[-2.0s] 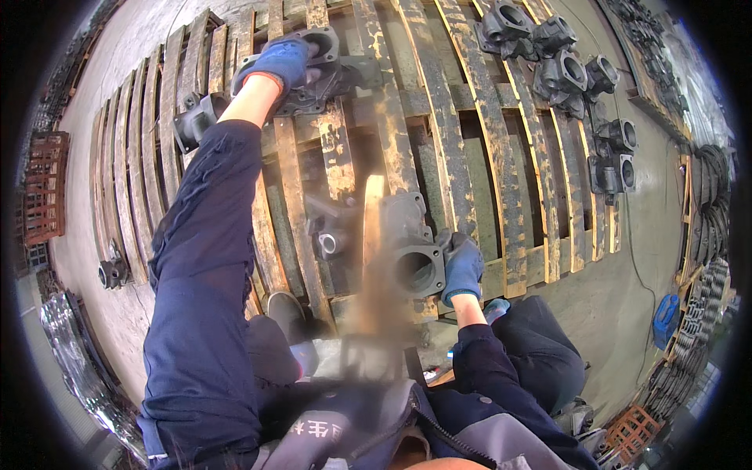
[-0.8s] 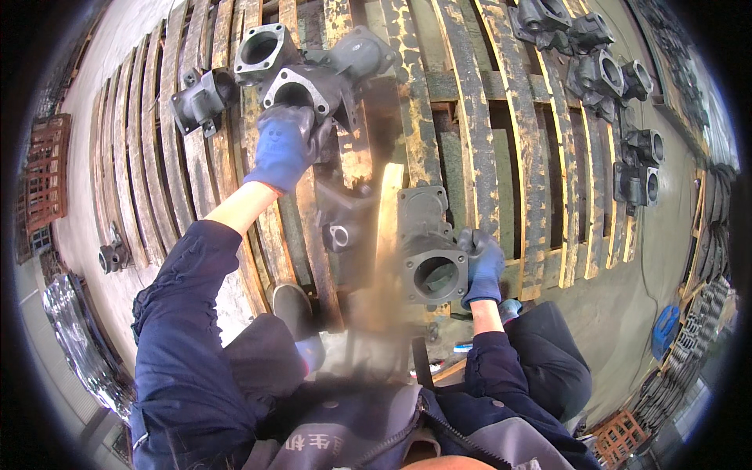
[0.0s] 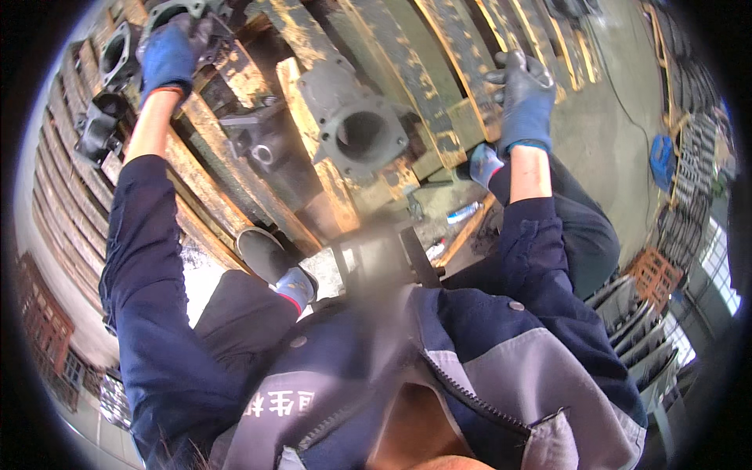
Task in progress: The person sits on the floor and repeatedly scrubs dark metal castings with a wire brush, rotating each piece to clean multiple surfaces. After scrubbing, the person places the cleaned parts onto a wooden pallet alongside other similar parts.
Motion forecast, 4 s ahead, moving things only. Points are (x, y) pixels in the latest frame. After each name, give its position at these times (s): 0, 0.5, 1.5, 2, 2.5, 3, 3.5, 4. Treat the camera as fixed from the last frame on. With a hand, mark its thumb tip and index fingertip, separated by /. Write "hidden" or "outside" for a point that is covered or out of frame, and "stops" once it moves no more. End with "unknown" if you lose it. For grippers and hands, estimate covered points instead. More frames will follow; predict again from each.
dark metal flanged casting: (194, 23) (255, 64) (267, 91) (238, 134) (218, 174) stops
small metal scraper tool: hidden hidden hidden (408, 196) (283, 158) (280, 130) hidden hidden
left hand: (207, 24)/(186, 19) (244, 60)/(234, 41) (278, 81)/(261, 68) (220, 122)/(211, 103) (233, 200)/(221, 197) stops
right hand: (507, 60)/(501, 63) (447, 179)/(443, 180) (418, 213)/(424, 207) (405, 215)/(398, 205) (286, 170)/(286, 171) (278, 137)/(289, 138) (277, 145)/(279, 138) (283, 146)/(286, 142)

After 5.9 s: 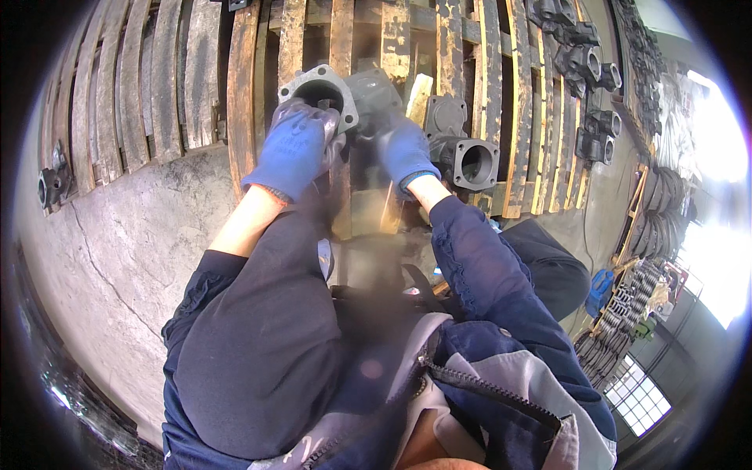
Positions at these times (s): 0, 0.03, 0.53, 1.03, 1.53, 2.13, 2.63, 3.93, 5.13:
dark metal flanged casting: (341, 101) (341, 101) (340, 101) (340, 100) (339, 99) (338, 84) outside outside outside
dark metal flanged casting: (461, 146) (461, 146) (461, 146) (461, 146) (461, 146) (461, 146) (461, 146) (461, 146) (442, 142)
small metal scraper tool: hidden hidden hidden hidden hidden (420, 223) (415, 230) (561, 189) hidden
left hand: (341, 134)/(325, 129) (341, 134)/(325, 128) (341, 134)/(325, 129) (339, 136)/(326, 125) (338, 135)/(323, 127) (328, 82)/(321, 69) outside (424, 149)/(407, 127) (381, 125)/(372, 117)
right hand: (383, 128)/(384, 117) (382, 127)/(382, 115) (390, 114)/(390, 112) (383, 140)/(379, 138) (383, 138)/(381, 136) (428, 236)/(427, 226) (423, 249)/(420, 235) (554, 183)/(542, 169) (462, 165)/(466, 159)

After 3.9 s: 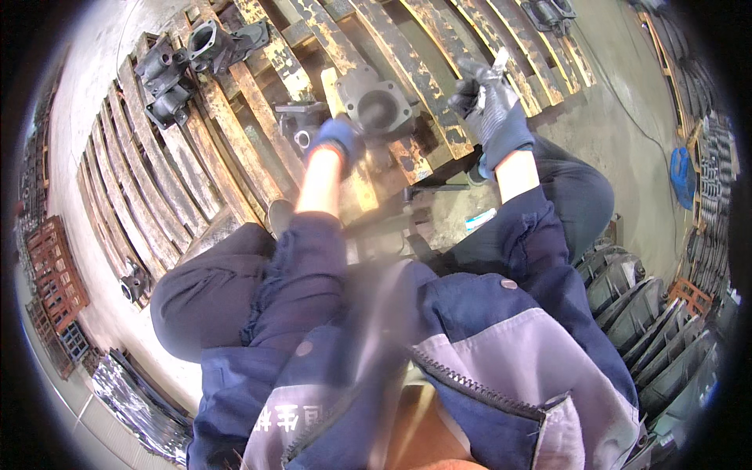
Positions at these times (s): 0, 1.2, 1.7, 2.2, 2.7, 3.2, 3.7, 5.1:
dark metal flanged casting: (372, 101) (380, 108) (378, 97) (395, 38) (421, 117) (409, 120) (403, 103) (370, 91)
small metal scraper tool: (496, 68) hidden hidden outside (504, 27) (483, 35) (501, 24) (471, 33)
left hand: (364, 124)/(349, 116) (318, 129)/(314, 127) (355, 125)/(357, 120) (328, 67)/(317, 50) (338, 127)/(326, 95) (380, 141)/(374, 107) (367, 127)/(376, 109) (318, 134)/(328, 114)
right hand: (477, 68)/(461, 65) (425, 115)/(431, 106) (423, 101)/(423, 92) (482, 9)/(468, 8) (485, 66)/(467, 55) (477, 74)/(472, 60) (490, 51)/(474, 55) (439, 84)/(430, 68)

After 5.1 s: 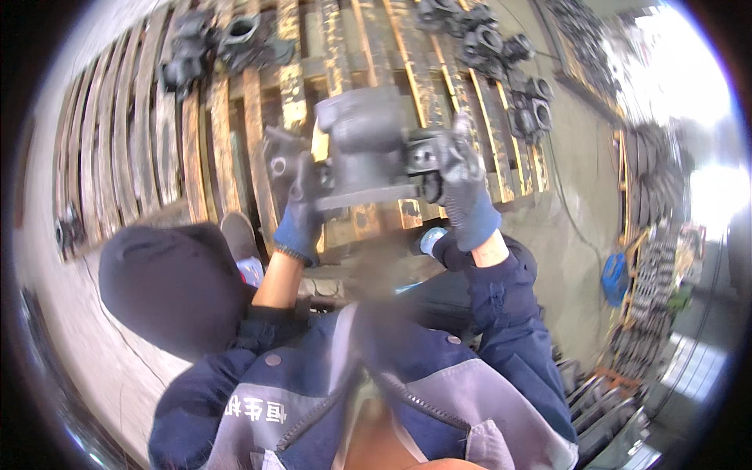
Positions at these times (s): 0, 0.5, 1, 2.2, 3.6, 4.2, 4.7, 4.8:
dark metal flanged casting: (367, 147) (326, 134) (338, 138) (349, 157) (356, 179) (357, 165) stops
small metal scraper tool: (462, 127) hidden hidden (441, 145) hidden (375, 206) (372, 216) (372, 218)
left hand: (305, 165)/(316, 152) (297, 127)/(322, 125) (281, 162)/(280, 139) (303, 154)/(334, 150) (350, 207)/(340, 200) (338, 182)/(325, 172) (346, 183)/(333, 174) (345, 183)/(335, 174)
right hand: (421, 160)/(418, 144) (373, 139)/(368, 133) (396, 163)/(394, 149) (410, 168)/(406, 155) (387, 169)/(388, 173) (376, 221)/(379, 210) (375, 221)/(379, 219) (373, 220)/(378, 220)

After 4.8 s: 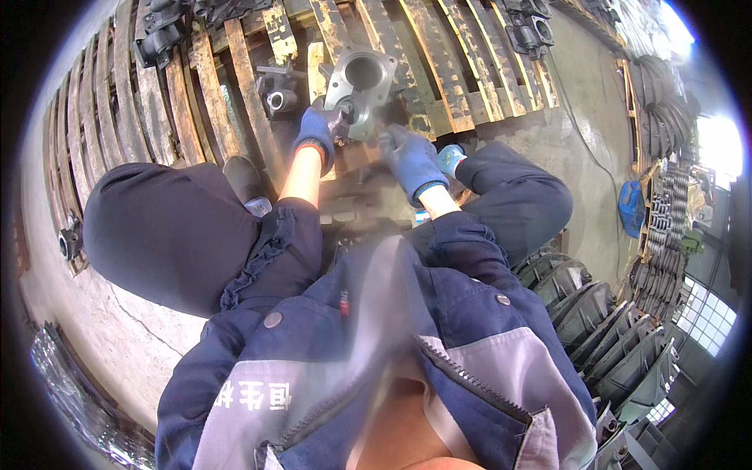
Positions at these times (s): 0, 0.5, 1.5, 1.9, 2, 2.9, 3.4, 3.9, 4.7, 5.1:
small metal scraper tool: (382, 134) (422, 127) hidden hidden hidden (388, 129) (388, 128) stops
right hand: (384, 136)/(389, 136) (410, 143)/(405, 142) (404, 168)/(405, 167) (399, 172)/(402, 168) (395, 173)/(399, 168) (395, 133)/(388, 122) (398, 146)/(390, 134) (395, 143)/(389, 121) (395, 134)/(388, 120) (390, 137)/(385, 123)

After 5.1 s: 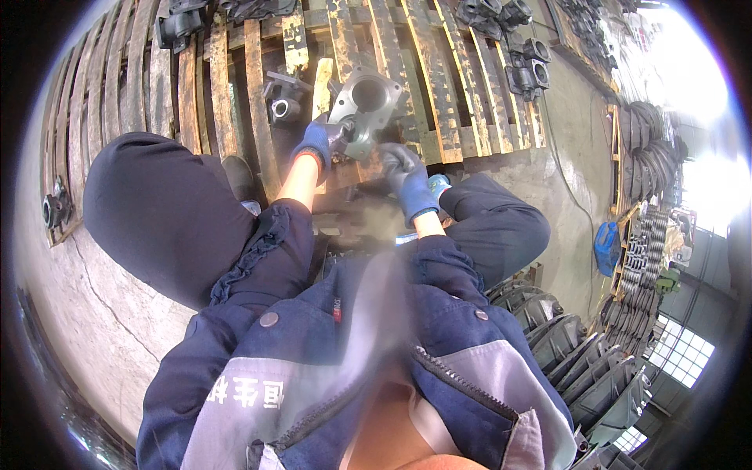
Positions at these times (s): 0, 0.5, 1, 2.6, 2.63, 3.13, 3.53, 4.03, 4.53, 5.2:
right hand: (383, 160)/(380, 146) (383, 155)/(377, 144) (380, 162)/(380, 146) (390, 161)/(379, 151) (394, 160)/(380, 150) (382, 158)/(376, 146) (377, 157)/(374, 147) (401, 159)/(388, 151) (385, 163)/(381, 152) (387, 157)/(381, 147)

